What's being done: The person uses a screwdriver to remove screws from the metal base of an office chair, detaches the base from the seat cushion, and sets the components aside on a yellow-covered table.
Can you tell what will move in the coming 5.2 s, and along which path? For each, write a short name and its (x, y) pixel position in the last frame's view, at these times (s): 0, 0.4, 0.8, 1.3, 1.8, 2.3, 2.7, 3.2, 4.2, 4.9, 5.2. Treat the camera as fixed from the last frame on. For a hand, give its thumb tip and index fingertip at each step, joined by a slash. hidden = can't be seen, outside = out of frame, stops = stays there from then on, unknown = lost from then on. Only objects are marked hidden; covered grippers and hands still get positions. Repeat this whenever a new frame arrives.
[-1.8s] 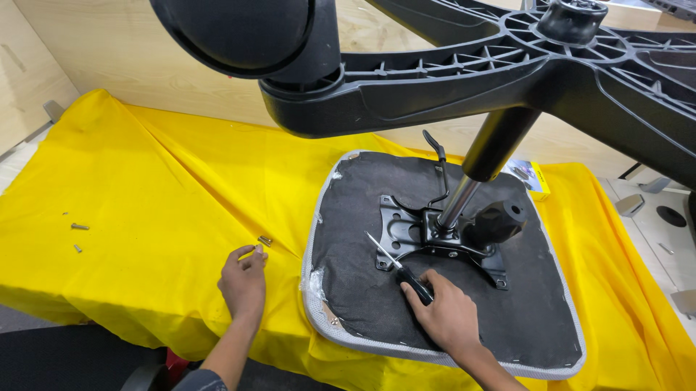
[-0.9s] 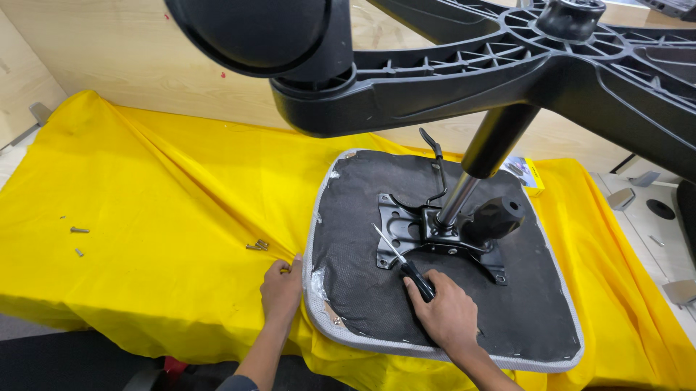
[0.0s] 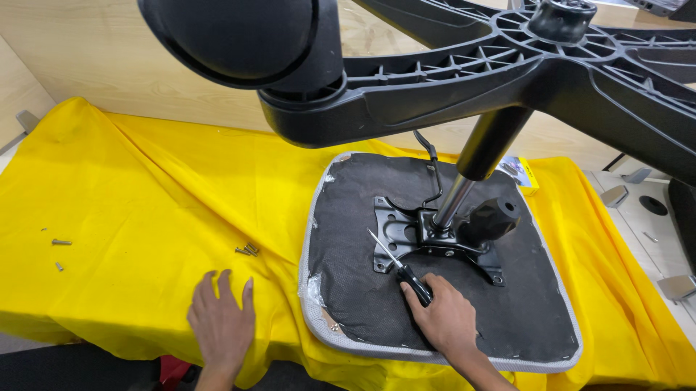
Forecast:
black-handled screwdriver: (403, 270) (405, 272) (405, 272) (420, 279) (459, 283) (463, 295) stops
office chair base with column and mounting plate: (490, 143) (490, 143) (490, 143) (490, 143) (490, 143) (492, 141) (498, 141) (493, 135) (413, 105) (97, 79) outside
left hand: (250, 287)/(226, 274) (193, 322)/(162, 293) (224, 292)/(195, 283) (383, 285)/(376, 263) (396, 267)/(389, 256) (484, 187)/(465, 156) (516, 178)/(501, 159) (502, 162)/(490, 153) (446, 147)/(432, 142) (128, 126)/(119, 126) (5, 112)/outside
right hand: (403, 286)/(421, 295) (404, 286)/(422, 294) (408, 292)/(421, 293) (424, 306)/(439, 296) (472, 298)/(474, 280) (464, 273)/(493, 251) (455, 264)/(493, 245) (465, 273)/(500, 250) (419, 256)/(438, 209) (238, 238)/(249, 202) (164, 229)/(173, 196)

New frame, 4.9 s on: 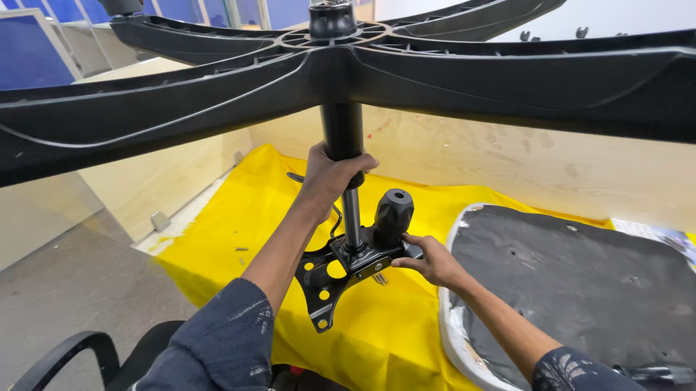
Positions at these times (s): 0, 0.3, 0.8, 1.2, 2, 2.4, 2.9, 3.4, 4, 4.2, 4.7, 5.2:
black-handled screwdriver: (658, 375) (658, 375) (658, 375) (658, 375) (658, 375) (658, 375) (658, 375) (658, 375) (603, 363) (606, 359) (605, 355) (622, 352)
office chair base with column and mounting plate: (343, 133) (279, 128) (257, 124) (269, 127) (272, 132) (275, 137) (267, 138) (258, 140) stops
left hand: (375, 161)/(365, 161) (299, 148)/(292, 148) (267, 135)/(261, 135) (271, 137)/(268, 136) (268, 140)/(268, 138) (270, 142)/(270, 140) (273, 156)/(256, 143) (345, 252)/(341, 245) (476, 371)/(467, 305) (488, 372)/(473, 301) (488, 385)/(473, 298) (491, 335)/(481, 295)
right hand: (395, 266)/(404, 238) (338, 246)/(345, 223) (300, 228)/(313, 212) (298, 227)/(316, 207) (299, 225)/(324, 206) (304, 222)/(326, 205) (323, 227)/(336, 218) (472, 305)/(459, 295) (566, 363)/(568, 352) (567, 351)/(573, 343) (569, 344)/(578, 344) (577, 347)/(582, 340)

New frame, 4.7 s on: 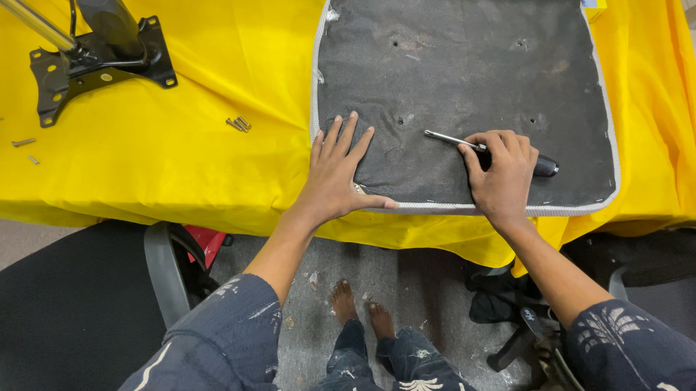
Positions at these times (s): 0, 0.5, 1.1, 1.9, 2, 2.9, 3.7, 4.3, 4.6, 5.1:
black-handled screwdriver: (492, 152) (506, 146) (545, 144) (524, 164) (524, 182) (594, 136) (600, 22) outside outside outside
chair seat cushion: (462, 92) (462, 92) (462, 92) (462, 92) (451, 110) (439, 132) (448, 97) (459, 108) (459, 110) (459, 115)
left hand: (394, 212)/(368, 129) (390, 165)/(375, 124) (386, 171)/(367, 131) (361, 133)/(328, 108) (356, 120)/(316, 88) (339, 71)/(304, 99) (325, 87)/(302, 130) (366, 201)/(389, 231) (387, 209)/(413, 242) (407, 202)/(428, 242)
right hand: (461, 147)/(469, 144) (468, 146)/(472, 138) (509, 152)/(502, 138) (490, 163)/(510, 158) (488, 179)/(506, 177) (540, 118)/(570, 146) (545, 11)/(580, 35) outside outside (426, 7)/outside

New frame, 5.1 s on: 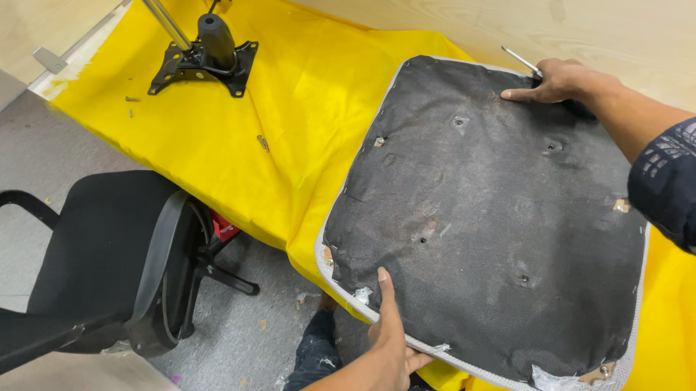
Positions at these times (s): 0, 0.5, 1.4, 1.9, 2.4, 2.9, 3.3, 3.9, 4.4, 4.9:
black-handled screwdriver: (550, 81) (470, 161) (409, 150) (395, 115) (389, 111) (387, 109) (377, 100) (361, 97) (378, 100) (377, 107)
left hand: (382, 272)/(398, 322) (352, 237)/(354, 269) (365, 204)/(376, 141) (368, 193)/(383, 134) (370, 195)/(385, 136) (371, 194)/(387, 137) (369, 195)/(383, 137) stops
right hand: (503, 102)/(541, 79) (458, 167)/(450, 139) (410, 148)/(447, 133) (398, 114)/(423, 92) (389, 111)/(408, 89) (387, 112)/(404, 86) (371, 66)/(398, 75) (354, 91)/(355, 72) (371, 61)/(401, 94) (392, 113)/(369, 88)

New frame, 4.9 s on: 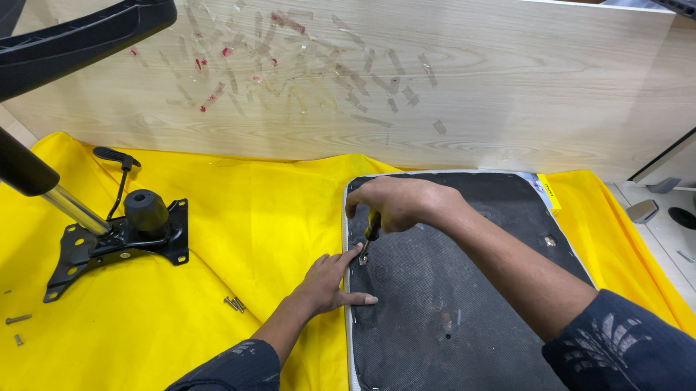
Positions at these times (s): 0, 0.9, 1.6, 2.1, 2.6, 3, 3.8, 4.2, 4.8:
left hand: (374, 307)/(358, 246) (374, 306)/(359, 245) (374, 305)/(358, 244) (373, 306)/(359, 245) (376, 304)/(360, 245) (375, 303)/(361, 242) (375, 304)/(361, 243) (384, 292)/(359, 238) (389, 286)/(361, 233)
right hand: (390, 229)/(356, 212) (346, 196)/(376, 202) (356, 210)/(378, 209) (373, 224)/(351, 202) (353, 200)/(354, 191) (358, 219)/(367, 189) (356, 197)/(385, 213) (351, 205)/(353, 184) (360, 207)/(371, 198)

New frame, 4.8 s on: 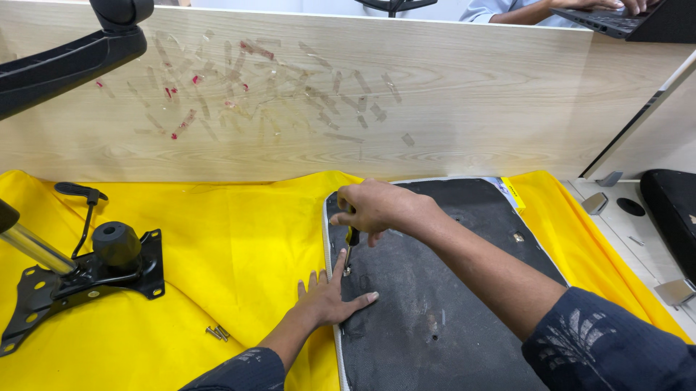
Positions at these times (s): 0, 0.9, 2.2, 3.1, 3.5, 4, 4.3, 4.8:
right hand: (344, 222)/(353, 213) (350, 233)/(353, 200) (358, 235)/(352, 201) (348, 200)/(354, 187) (341, 213)/(362, 202) (357, 220)/(369, 196) (361, 225)/(344, 205) (359, 225)/(338, 199)

